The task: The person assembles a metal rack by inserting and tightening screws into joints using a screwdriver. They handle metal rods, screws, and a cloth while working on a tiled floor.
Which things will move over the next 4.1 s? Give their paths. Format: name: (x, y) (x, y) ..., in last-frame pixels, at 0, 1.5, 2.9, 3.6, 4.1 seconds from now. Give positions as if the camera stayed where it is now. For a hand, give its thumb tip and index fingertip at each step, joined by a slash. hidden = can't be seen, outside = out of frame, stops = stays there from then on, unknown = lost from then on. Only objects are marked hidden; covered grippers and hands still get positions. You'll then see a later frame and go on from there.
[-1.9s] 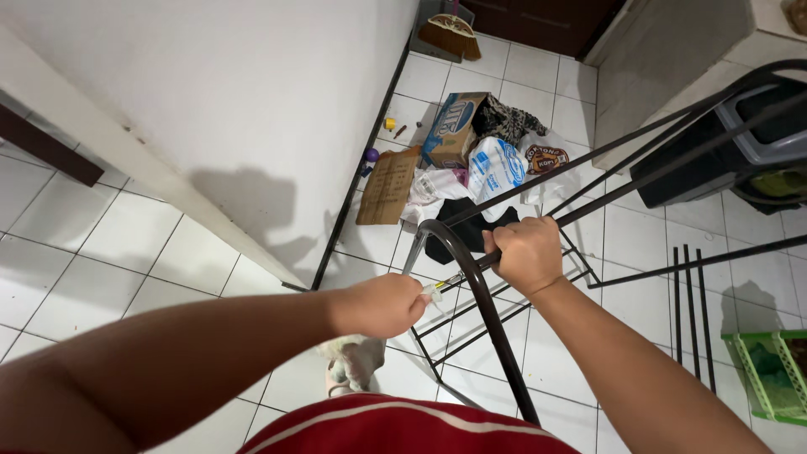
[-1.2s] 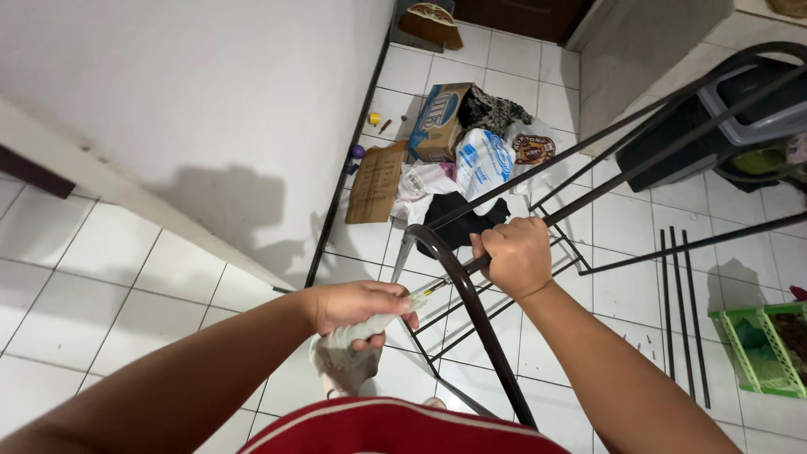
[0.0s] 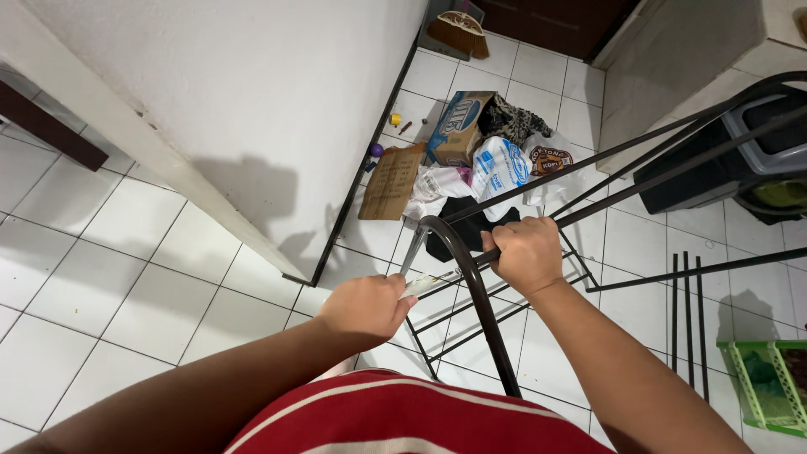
dark metal rack frame: (567, 233) (565, 236) (555, 243) stops
screwdriver wrapped in grey cloth: (410, 291) (412, 285) (412, 300) (377, 318) (410, 298)
left hand: (411, 299)/(393, 298) (414, 296)/(397, 297) (429, 302)/(404, 322) (419, 301)/(406, 313) (421, 297)/(404, 311)

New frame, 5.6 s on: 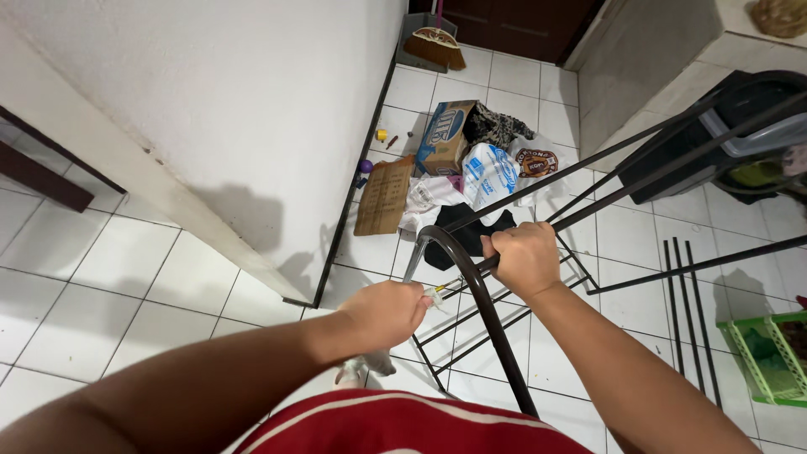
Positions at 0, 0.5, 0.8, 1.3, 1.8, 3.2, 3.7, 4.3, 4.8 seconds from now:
screwdriver wrapped in grey cloth: (422, 300) (413, 327) (403, 326) (419, 302) (414, 308) (417, 296) (397, 329) (405, 293) (414, 294)
left hand: (426, 300)/(408, 308) (426, 322)/(405, 331) (419, 298)/(419, 327) (421, 305)/(408, 308) (419, 297)/(406, 326) (416, 296)/(401, 307) (418, 315)/(402, 335) (412, 307)/(401, 307) (418, 299)/(400, 311)

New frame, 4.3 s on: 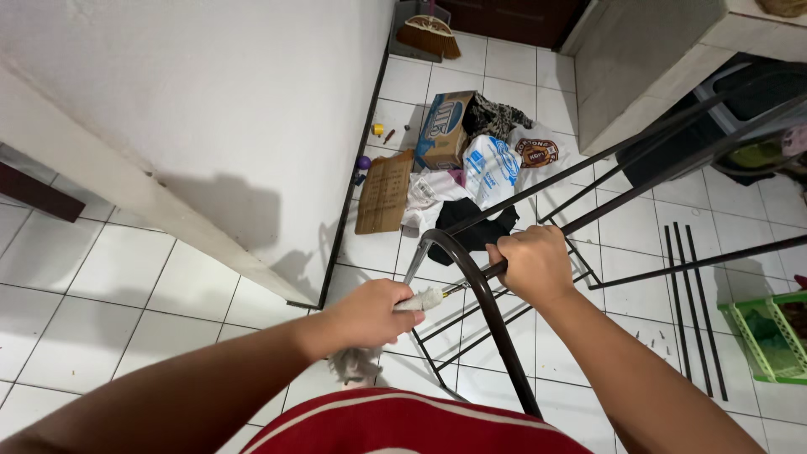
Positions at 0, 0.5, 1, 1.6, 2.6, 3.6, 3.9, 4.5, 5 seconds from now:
dark metal rack frame: (567, 240) (566, 241) (565, 239) (567, 235) (569, 238) (567, 240) (567, 240) (578, 277) (559, 288)
screwdriver wrapped in grey cloth: (414, 303) (422, 304) (411, 327) (425, 302) (404, 333) (435, 376) (487, 435) outside (460, 432)
left hand: (421, 317)/(409, 316) (427, 309)/(409, 321) (424, 311)/(418, 338) (427, 305)/(417, 310) (417, 318)/(415, 340) (399, 364)/(416, 322) (437, 374)/(448, 357) (501, 311)/(532, 291) (518, 346)/(500, 339)
right hand: (490, 247)/(509, 264) (492, 244)/(511, 265) (491, 237)/(510, 256) (493, 241)/(511, 257) (487, 246)/(501, 255) (428, 390)/(419, 377) (498, 441)/(476, 425) outside/(501, 442) (464, 416)/(446, 410)

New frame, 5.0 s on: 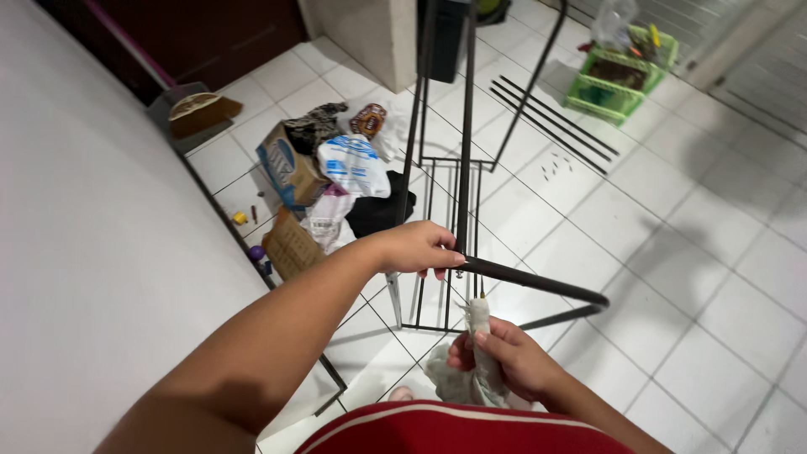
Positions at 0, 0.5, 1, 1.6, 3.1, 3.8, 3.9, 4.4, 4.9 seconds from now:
screwdriver wrapped in grey cloth: (482, 343) (467, 346) (474, 328) (465, 304) (460, 308) (454, 311) (446, 303) (446, 313) (441, 278)
small metal screw: (459, 274) (459, 274) (459, 274) (459, 274) (459, 274) (455, 219) (453, 215) (448, 221) (438, 221)
left hand: (460, 260)/(450, 266) (474, 257)/(455, 268) (480, 247)/(462, 256) (473, 226)/(462, 240) (470, 226)/(451, 241) (459, 132)/(468, 151) (458, 134)/(463, 154) (452, 134)/(457, 154) (449, 134)/(452, 154)
right hand: (475, 332)/(463, 340) (474, 327)/(458, 349) (475, 313)/(461, 331) (466, 292)/(453, 308) (469, 285)/(449, 303) (461, 283)/(440, 296) (457, 278)/(438, 293) (455, 286)/(433, 293) (438, 279)/(435, 296)

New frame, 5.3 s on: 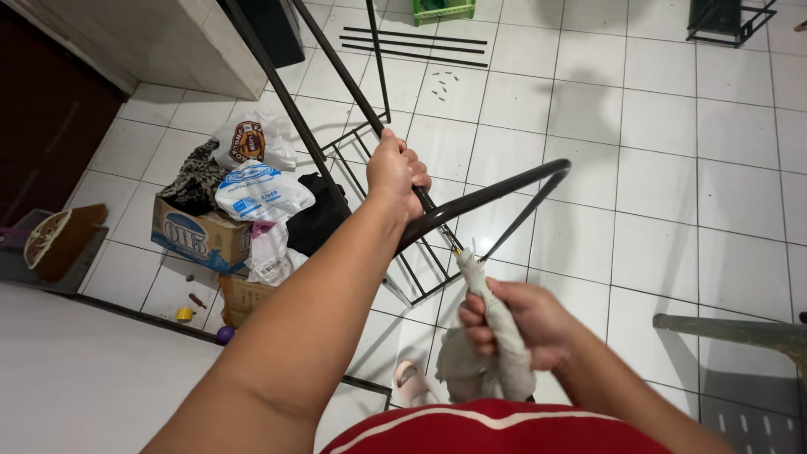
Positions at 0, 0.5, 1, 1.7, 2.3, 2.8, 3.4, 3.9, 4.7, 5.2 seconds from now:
screwdriver wrapped in grey cloth: (494, 315) (470, 286) (470, 294) (476, 306) (477, 330) (472, 284) (465, 269) (471, 300) (468, 270) (459, 279)
right hand: (485, 279)/(478, 306) (470, 289)/(473, 305) (465, 292)/(466, 310) (469, 297)/(460, 318) (481, 294)/(462, 308) (477, 289)/(471, 292) (468, 280)/(480, 282) (457, 274)/(457, 297) (462, 283)/(485, 282) (440, 229)/(432, 248)

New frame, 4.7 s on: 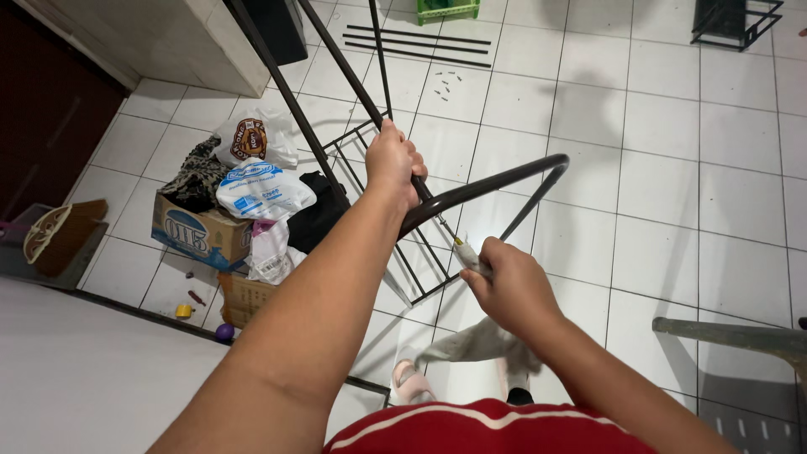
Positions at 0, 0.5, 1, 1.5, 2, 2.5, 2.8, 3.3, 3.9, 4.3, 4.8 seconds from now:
right hand: (467, 275)/(489, 274) (445, 221)/(437, 240) (444, 220)/(441, 236) (455, 218)/(447, 234) (452, 222)/(448, 236) (451, 223)/(447, 237) (457, 224)/(448, 239) (453, 229)/(450, 239) (454, 227)/(449, 240) (450, 235)/(454, 242) (454, 229)/(443, 241)

